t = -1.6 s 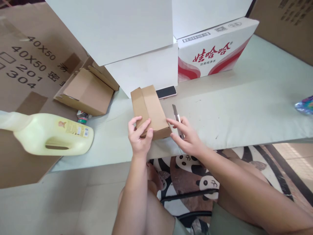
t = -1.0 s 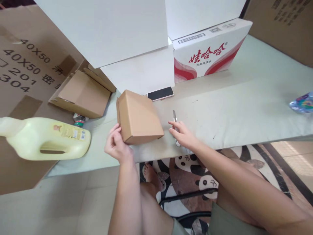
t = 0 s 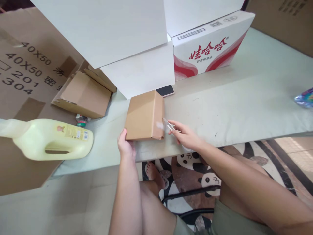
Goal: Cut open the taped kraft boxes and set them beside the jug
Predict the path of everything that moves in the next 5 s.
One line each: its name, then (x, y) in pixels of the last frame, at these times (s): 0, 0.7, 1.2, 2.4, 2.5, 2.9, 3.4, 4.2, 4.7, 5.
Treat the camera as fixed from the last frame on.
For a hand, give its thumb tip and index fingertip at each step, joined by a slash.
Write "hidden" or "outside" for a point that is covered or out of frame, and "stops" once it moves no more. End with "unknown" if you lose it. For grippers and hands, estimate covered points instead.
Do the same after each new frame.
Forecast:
small kraft cardboard box: (144, 116) (151, 119) (148, 118) (148, 116) (148, 117) (148, 117) (149, 119) (149, 117) (150, 118) (153, 118)
white utility knife: (173, 129) (173, 134) (171, 127) (169, 129) (169, 129) (169, 131) (168, 130) (170, 132) (172, 133) (188, 117)
left hand: (125, 129)/(128, 127) (130, 129)/(134, 133) (126, 129)/(131, 129) (126, 129)/(130, 129) (126, 130)/(130, 129) (126, 129)/(131, 128) (127, 129)/(131, 129) (128, 128)/(133, 126) stops
right hand: (172, 131)/(166, 122) (171, 136)/(170, 137) (168, 134)/(169, 125) (163, 140)/(170, 132) (163, 140)/(170, 132) (163, 140)/(170, 134) (164, 142)/(168, 131) (167, 139)/(170, 136) (170, 139)/(173, 136) (191, 122)/(188, 117)

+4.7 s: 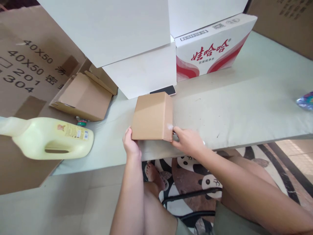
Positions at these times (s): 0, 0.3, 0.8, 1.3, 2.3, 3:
white utility knife: (175, 133) (190, 118) (201, 122) stops
right hand: (172, 139)/(174, 136) (193, 123)/(190, 118) (175, 135)/(173, 128) (172, 134)/(172, 114) (171, 136)/(173, 122) (171, 136)/(176, 125)

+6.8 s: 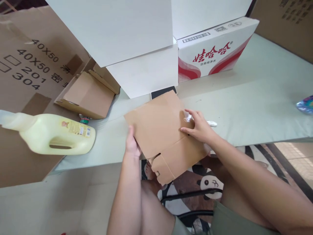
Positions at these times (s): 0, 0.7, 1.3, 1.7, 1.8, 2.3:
small kraft cardboard box: (166, 136) (125, 116) (139, 113) (168, 116) (192, 108) outside
left hand: (131, 124)/(140, 124) (107, 134)/(112, 128) (124, 131)/(124, 127) (123, 129)/(133, 127) (123, 128)/(135, 127) (126, 128)/(136, 127)
right hand: (181, 128)/(184, 110) (178, 126)/(175, 127) (176, 117)/(175, 118) (203, 120)/(202, 121) (223, 119)/(223, 124) outside

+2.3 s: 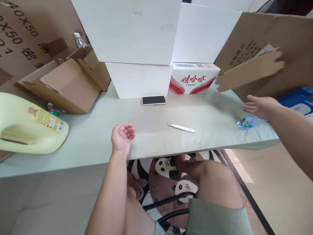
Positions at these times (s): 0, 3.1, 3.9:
small kraft cardboard box: (249, 70) (228, 72) (228, 72)
left hand: (119, 125)/(130, 126) (98, 123)/(109, 123) (78, 135)/(82, 137)
right hand: (246, 99)/(248, 97) (193, 104)/(190, 103) unknown

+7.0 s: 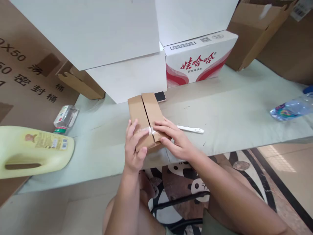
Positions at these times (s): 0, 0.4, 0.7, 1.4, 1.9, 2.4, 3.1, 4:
white utility knife: (189, 129) (178, 127) (180, 117) (178, 152) (171, 160) (183, 167) (178, 136) (174, 124)
taped kraft cardboard box: (147, 120) (148, 122) (141, 126) (117, 133) (120, 131) (124, 132) (122, 134) (127, 124)
left hand: (143, 145)/(145, 130) (143, 143)/(145, 133) (143, 147)/(143, 136) (145, 148)/(144, 137) (147, 146)/(146, 138) (147, 148)/(146, 139) (147, 150)/(139, 139) (116, 145)/(115, 132)
right hand: (163, 135)/(153, 127) (184, 127)/(182, 125) (179, 116)/(178, 109) (153, 144)/(154, 143) (154, 143)/(154, 147) (159, 150)/(159, 155) (173, 133)/(168, 123) (167, 135)/(164, 134)

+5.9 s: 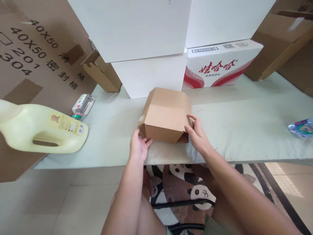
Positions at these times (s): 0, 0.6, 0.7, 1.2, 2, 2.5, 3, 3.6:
left hand: (139, 127)/(142, 128) (140, 126)/(143, 128) (141, 127)/(144, 129) (140, 128)/(143, 130) (136, 128)/(139, 129) (125, 127)/(132, 125) (140, 127)/(137, 127) (144, 127)/(144, 122)

